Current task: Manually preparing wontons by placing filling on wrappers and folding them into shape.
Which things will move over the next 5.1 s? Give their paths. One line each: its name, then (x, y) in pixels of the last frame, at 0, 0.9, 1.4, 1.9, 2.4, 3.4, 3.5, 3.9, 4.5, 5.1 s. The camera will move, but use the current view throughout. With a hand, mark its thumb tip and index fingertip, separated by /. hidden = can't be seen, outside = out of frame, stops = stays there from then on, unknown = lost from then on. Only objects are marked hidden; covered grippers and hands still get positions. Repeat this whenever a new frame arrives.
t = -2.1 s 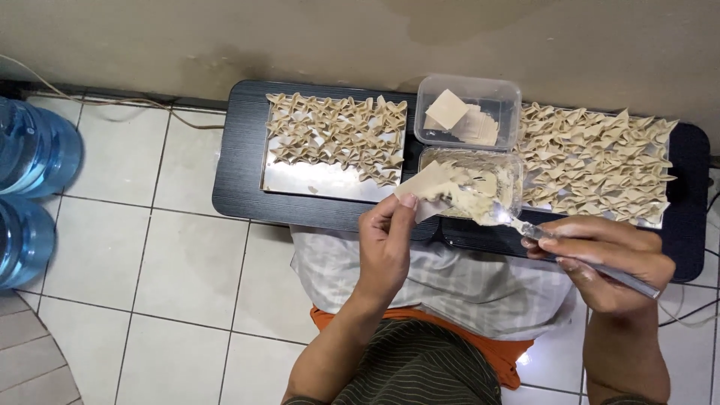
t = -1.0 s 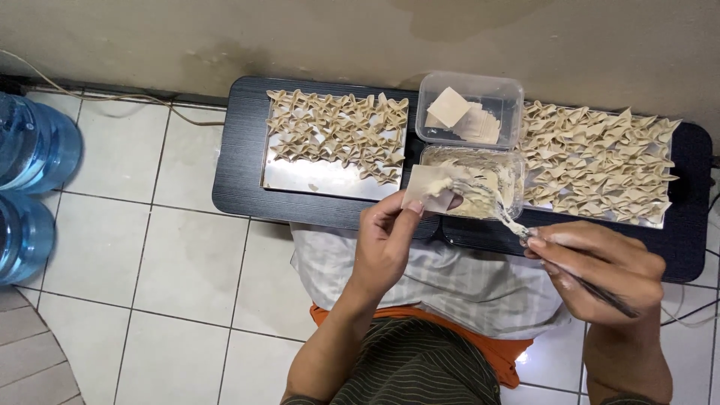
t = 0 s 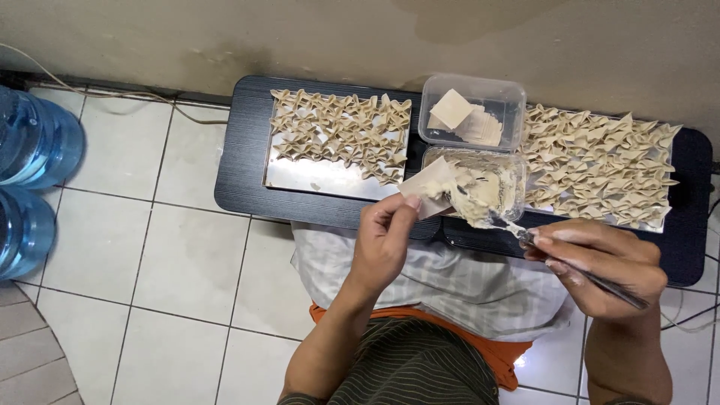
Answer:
left hand: (413, 204)/(417, 231) (418, 201)/(433, 204) (411, 199)/(421, 220) (415, 201)/(429, 209) (409, 199)/(420, 221) (413, 205)/(429, 190) (412, 205)/(430, 192) (408, 200)/(427, 201) (414, 206)/(422, 226) (416, 207)/(432, 203)
right hand: (549, 260)/(545, 243) (538, 265)/(536, 247) (536, 263)/(532, 259) (534, 258)/(537, 244) (567, 253)/(557, 240) (548, 260)/(541, 243) (536, 261)/(536, 243) (540, 260)/(539, 251) (545, 260)/(540, 242) (534, 260)/(528, 249)

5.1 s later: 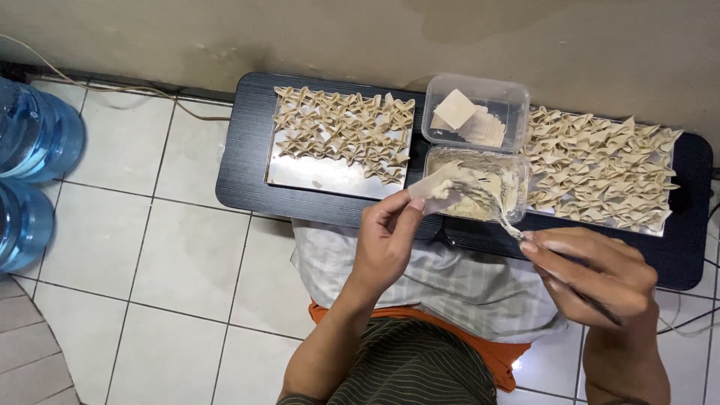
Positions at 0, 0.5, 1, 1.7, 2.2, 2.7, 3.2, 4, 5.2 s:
left hand: (420, 206)/(436, 203) (409, 199)/(422, 213) (418, 200)/(432, 213) (420, 202)/(424, 226) (410, 195)/(422, 217) (412, 200)/(417, 224) (421, 210)/(436, 219) (417, 210)/(435, 218) (420, 204)/(445, 202)
right hand: (536, 262)/(531, 251) (548, 267)/(546, 252) (550, 260)/(546, 244) (537, 261)/(533, 246) (546, 270)/(543, 248) (551, 261)/(548, 244) (538, 256)/(538, 252) (557, 267)/(552, 244) (550, 257)/(555, 246)

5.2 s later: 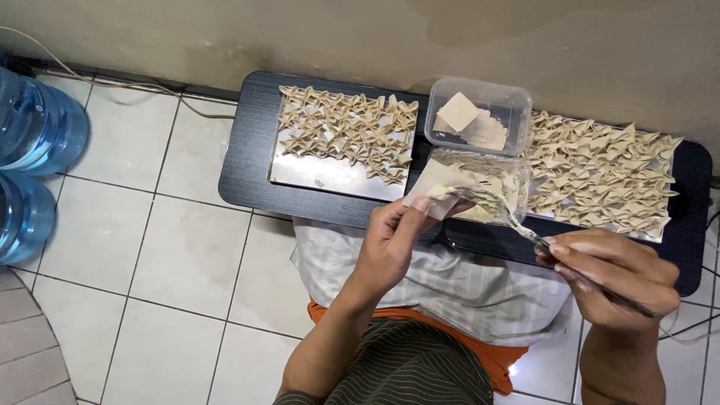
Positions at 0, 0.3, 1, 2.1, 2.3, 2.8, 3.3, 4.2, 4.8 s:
square wonton wrapper: (436, 189) (433, 185) (437, 180) (437, 190) (438, 190) (438, 191) (439, 193) (444, 190) (423, 182)
metal fork: (540, 241) (540, 242) (561, 234) (524, 201) (526, 194) (523, 193) (543, 190) (530, 194) (521, 222)
left hand: (425, 204)/(450, 203) (417, 198)/(424, 227) (418, 183)/(441, 193) (424, 192)/(439, 188) (425, 190)/(440, 185) (425, 193)/(438, 189) (428, 193)/(441, 190) (427, 191)/(450, 203) (405, 183)/(433, 167)
right hand: (554, 260)/(559, 249) (549, 264)/(551, 258) (583, 257)/(589, 247) (521, 200)/(511, 198) (529, 194)/(519, 191) (542, 191)/(532, 189) (564, 188)/(553, 186) (564, 198)/(552, 188) (545, 244)/(540, 234)

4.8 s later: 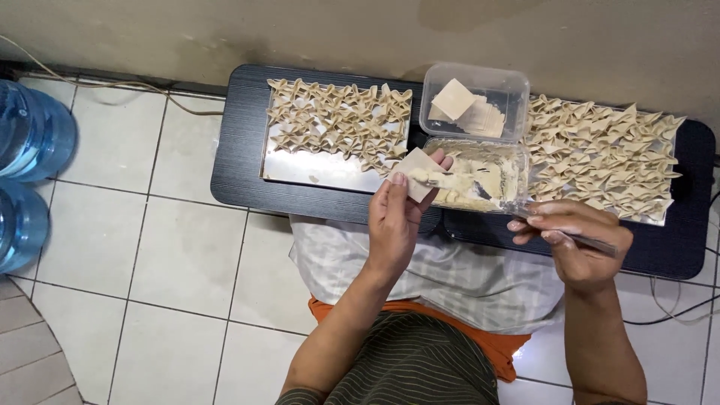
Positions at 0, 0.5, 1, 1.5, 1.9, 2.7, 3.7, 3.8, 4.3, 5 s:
metal fork: (519, 210) (521, 213) (521, 209) (524, 210) (523, 205) (520, 213) (523, 220) (522, 222) (518, 223) (528, 222)
left hand: (400, 176)/(428, 158) (412, 185)/(437, 171) (412, 187)/(415, 213) (407, 189)/(423, 199) (404, 187)/(410, 217) (404, 190)/(417, 216) stops
right hand: (544, 231)/(538, 222) (546, 231)/(540, 221) (549, 231)/(541, 213) (551, 230)/(546, 216) (545, 221)/(536, 200) (537, 231)/(538, 215) (544, 239)/(539, 223) (540, 242)/(539, 228) (531, 239)/(532, 238) (549, 242)/(549, 226)

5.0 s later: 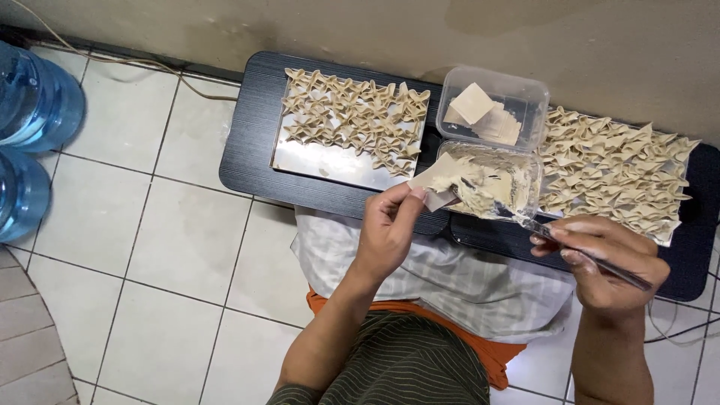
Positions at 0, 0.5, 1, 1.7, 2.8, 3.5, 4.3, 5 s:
square wonton wrapper: (436, 182) (435, 179) (440, 190) (446, 209) (444, 210) (442, 190) (446, 183) (434, 178)
metal fork: (540, 230) (541, 227) (533, 238) (556, 262) (565, 272) (563, 251) (544, 238) (541, 240)
left hand: (420, 194)/(429, 216) (420, 194)/(423, 219) (421, 205)/(438, 207) (428, 223)/(437, 249) (424, 217)/(446, 228) (423, 197)/(431, 227) (432, 205)/(432, 233) (416, 196)/(436, 209)
right hand: (560, 251)/(562, 235) (560, 252)/(558, 239) (548, 261)/(551, 248) (589, 293)/(581, 283) (607, 304)/(592, 295) (595, 283)/(590, 268) (561, 267)/(566, 253) (557, 270)/(557, 255)

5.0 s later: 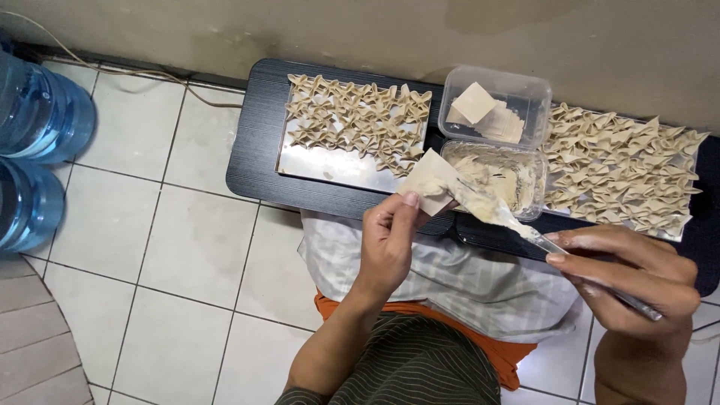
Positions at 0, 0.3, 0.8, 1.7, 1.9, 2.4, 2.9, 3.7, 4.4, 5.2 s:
square wonton wrapper: (431, 182) (441, 188) (445, 192) (432, 181) (431, 181) (425, 176) (439, 189) (430, 187) stops
metal fork: (543, 242) (543, 237) (544, 237) (547, 218) (544, 227) (530, 237) (544, 226) stops
left hand: (413, 200)/(434, 212) (421, 210)/(443, 197) (425, 203)/(435, 224) (410, 185)/(436, 181) (413, 186)/(435, 188) (407, 191)/(426, 189) (424, 197)/(443, 207) (414, 192)/(435, 198) (413, 194)/(435, 209) (412, 196)/(421, 218)
right hand: (560, 273)/(559, 258) (558, 266)/(556, 254) (563, 263)/(561, 245) (588, 244)/(579, 235) (567, 252)/(565, 237) (560, 267)/(545, 239) (569, 251)/(565, 237) (567, 260)/(565, 246) stops

